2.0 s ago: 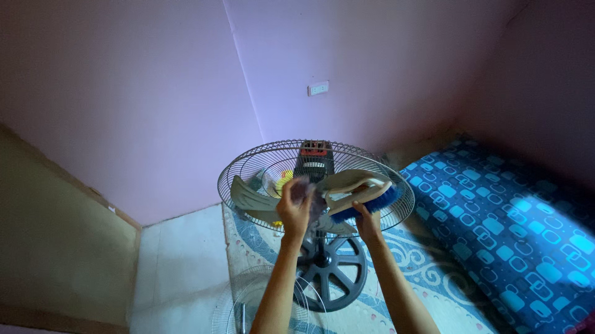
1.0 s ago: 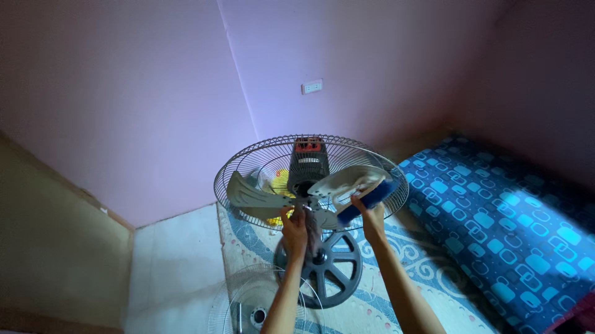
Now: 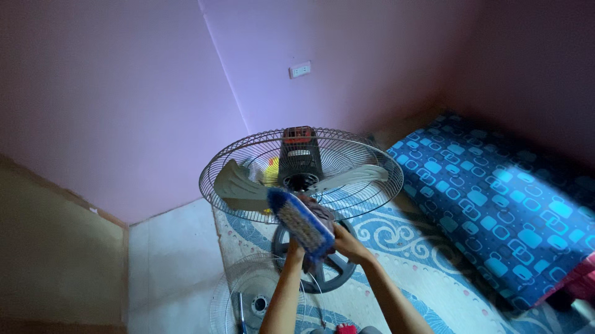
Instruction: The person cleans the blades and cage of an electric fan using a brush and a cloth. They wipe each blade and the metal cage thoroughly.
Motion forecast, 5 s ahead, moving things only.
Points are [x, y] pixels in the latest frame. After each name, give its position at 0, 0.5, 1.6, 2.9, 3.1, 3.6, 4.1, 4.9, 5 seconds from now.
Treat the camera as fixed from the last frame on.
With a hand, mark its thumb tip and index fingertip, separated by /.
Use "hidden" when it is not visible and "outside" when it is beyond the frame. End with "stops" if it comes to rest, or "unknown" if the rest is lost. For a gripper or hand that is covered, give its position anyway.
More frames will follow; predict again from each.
blue-bristled scrub brush: [301, 223] [304, 216] [289, 199] [277, 199] [276, 202] [269, 202] [269, 192] [270, 190] [273, 188]
dark purple cloth: [322, 219] [381, 195] [325, 162] [306, 187] [313, 154] [310, 187] [303, 157] [296, 167] [296, 171]
left hand: [310, 212]/[312, 209] [311, 192]/[304, 180] [278, 175]/[281, 172] [264, 179]/[268, 177] [259, 182]/[263, 180] [248, 183]/[253, 180] [251, 170]/[245, 158] [256, 168]/[248, 154] [256, 167]/[248, 152]
right hand: [320, 242]/[319, 230] [386, 199]/[396, 186] [323, 168]/[329, 150] [308, 190]/[307, 182] [313, 161]/[318, 145] [313, 191]/[309, 182] [311, 146]/[304, 150] [285, 144]/[282, 155] [281, 153]/[280, 165]

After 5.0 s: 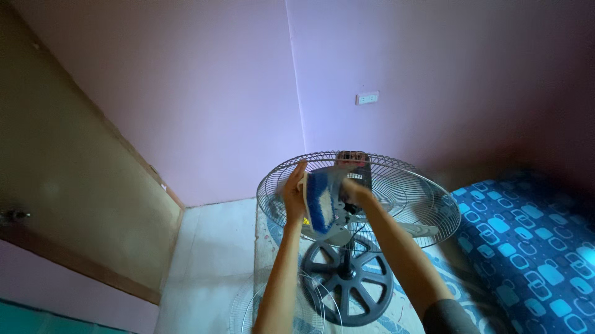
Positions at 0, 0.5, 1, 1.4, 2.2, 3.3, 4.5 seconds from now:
blue-bristled scrub brush: [319, 201] [332, 197] [340, 200] [349, 205] [353, 227] [366, 243] [367, 252]
dark purple cloth: [344, 192] [353, 168] [361, 196] [388, 186] [398, 234] [415, 233] [410, 265]
pedestal fan with grey blades and wire cage: [352, 203] [353, 200] [354, 204] [352, 204] [346, 204] [341, 204] [340, 203]
left hand: [308, 178]/[305, 164] [323, 176]/[324, 160] [335, 176]/[337, 166] [348, 180]/[349, 171] [360, 203]/[359, 200] [370, 224]/[379, 217] [372, 235]/[377, 230]
right hand: [333, 172]/[330, 183] [357, 157]/[347, 160] [343, 179]/[342, 189] [393, 165]/[382, 168] [421, 213]/[406, 217] [405, 240]/[413, 227] [398, 230]/[394, 229]

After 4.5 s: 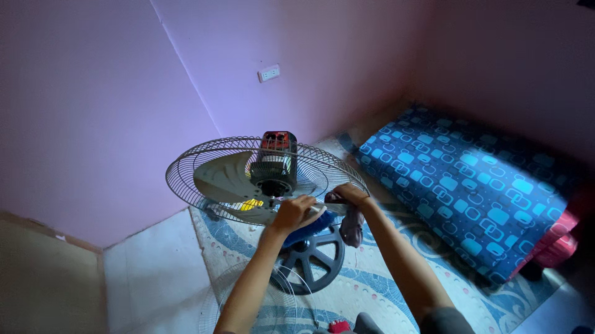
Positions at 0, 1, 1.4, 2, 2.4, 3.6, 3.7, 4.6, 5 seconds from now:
blue-bristled scrub brush: [310, 225] [281, 214] [261, 211] [266, 198] [273, 196] [291, 198] [293, 200] [286, 199] [269, 204]
dark purple cloth: [350, 221] [327, 198] [278, 173] [276, 161] [316, 185] [308, 170] [317, 178] [277, 159] [284, 169]
left hand: [309, 208]/[313, 202] [273, 190]/[275, 184] [249, 190]/[245, 180] [251, 172]/[251, 172] [260, 169]/[260, 174] [285, 175]/[283, 172] [284, 172]/[284, 174] [277, 172]/[264, 152] [266, 164]/[262, 159]
right hand: [331, 194]/[328, 194] [332, 192]/[336, 177] [279, 180]/[285, 163] [279, 162]/[283, 156] [326, 178]/[326, 171] [323, 175]/[317, 168] [337, 178]/[332, 174] [287, 170]/[284, 164] [295, 183]/[291, 157]

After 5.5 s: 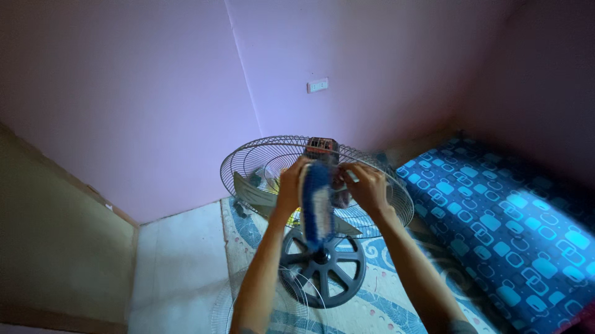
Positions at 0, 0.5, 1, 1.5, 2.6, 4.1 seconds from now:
blue-bristled scrub brush: [317, 201] [299, 216] [309, 208] [305, 229] [330, 241] [314, 205]
dark purple cloth: [338, 187] [316, 186] [322, 181] [304, 200] [350, 212] [343, 170]
left hand: [314, 171]/[313, 167] [300, 187]/[302, 173] [308, 179]/[307, 164] [294, 205]/[292, 199] [333, 210]/[330, 187] [308, 188]/[309, 178]
right hand: [341, 171]/[342, 167] [337, 165]/[339, 163] [333, 169]/[335, 166] [341, 163]/[343, 161] [353, 213]/[358, 194] [354, 176]/[353, 163]

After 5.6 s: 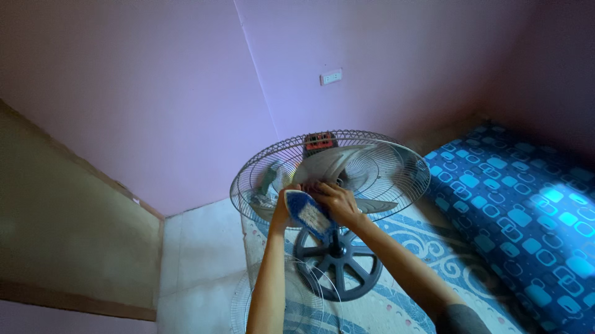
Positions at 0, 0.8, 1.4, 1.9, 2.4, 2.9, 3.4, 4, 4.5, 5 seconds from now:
blue-bristled scrub brush: [310, 214] [317, 214] [326, 217] [332, 213] [337, 212] [330, 209] [325, 210] [326, 209] [326, 207] [321, 213]
dark purple cloth: [316, 191] [335, 200] [338, 186] [370, 183] [364, 179] [347, 194] [348, 174] [368, 179] [366, 177] [300, 169]
left hand: [300, 185]/[301, 196] [315, 193]/[313, 189] [316, 197]/[323, 189] [335, 195]/[337, 184] [334, 195]/[336, 182] [322, 191]/[323, 188] [315, 191]/[311, 185] [315, 190]/[314, 186] [312, 185]/[318, 183] [314, 191]/[310, 182]
right hand: [324, 200]/[312, 193] [335, 204]/[328, 199] [338, 191]/[331, 183] [377, 177]/[373, 170] [370, 183]/[369, 169] [348, 195]/[343, 185] [356, 175]/[353, 170] [377, 166]/[375, 157] [380, 164]/[384, 145] [313, 178]/[303, 176]

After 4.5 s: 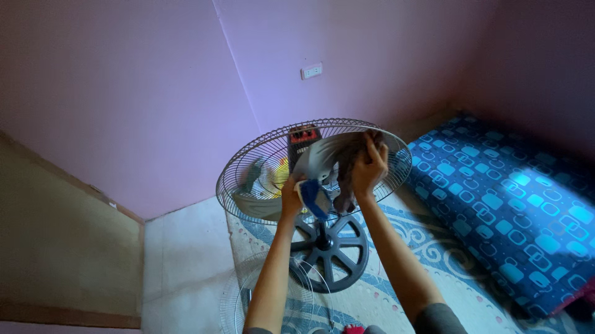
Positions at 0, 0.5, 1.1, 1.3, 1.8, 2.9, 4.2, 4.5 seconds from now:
blue-bristled scrub brush: [313, 199] [308, 205] [332, 202] [337, 206] [338, 213] [321, 203] stops
dark purple cloth: [351, 167] [286, 161] [377, 182] [392, 200] [381, 220] [365, 177] [342, 194] [363, 185]
left hand: [298, 178]/[304, 176] [301, 183]/[296, 175] [329, 185]/[333, 176] [339, 188]/[342, 183] [341, 198]/[340, 194] [316, 188]/[311, 180] [309, 185]/[293, 178] [311, 184]/[294, 177]
right hand: [364, 153]/[367, 135] [299, 170]/[289, 168] [389, 165]/[384, 149] [396, 180]/[391, 169] [365, 192]/[360, 190] [387, 168]/[392, 157] [344, 168]/[340, 167] [387, 150]/[380, 146]

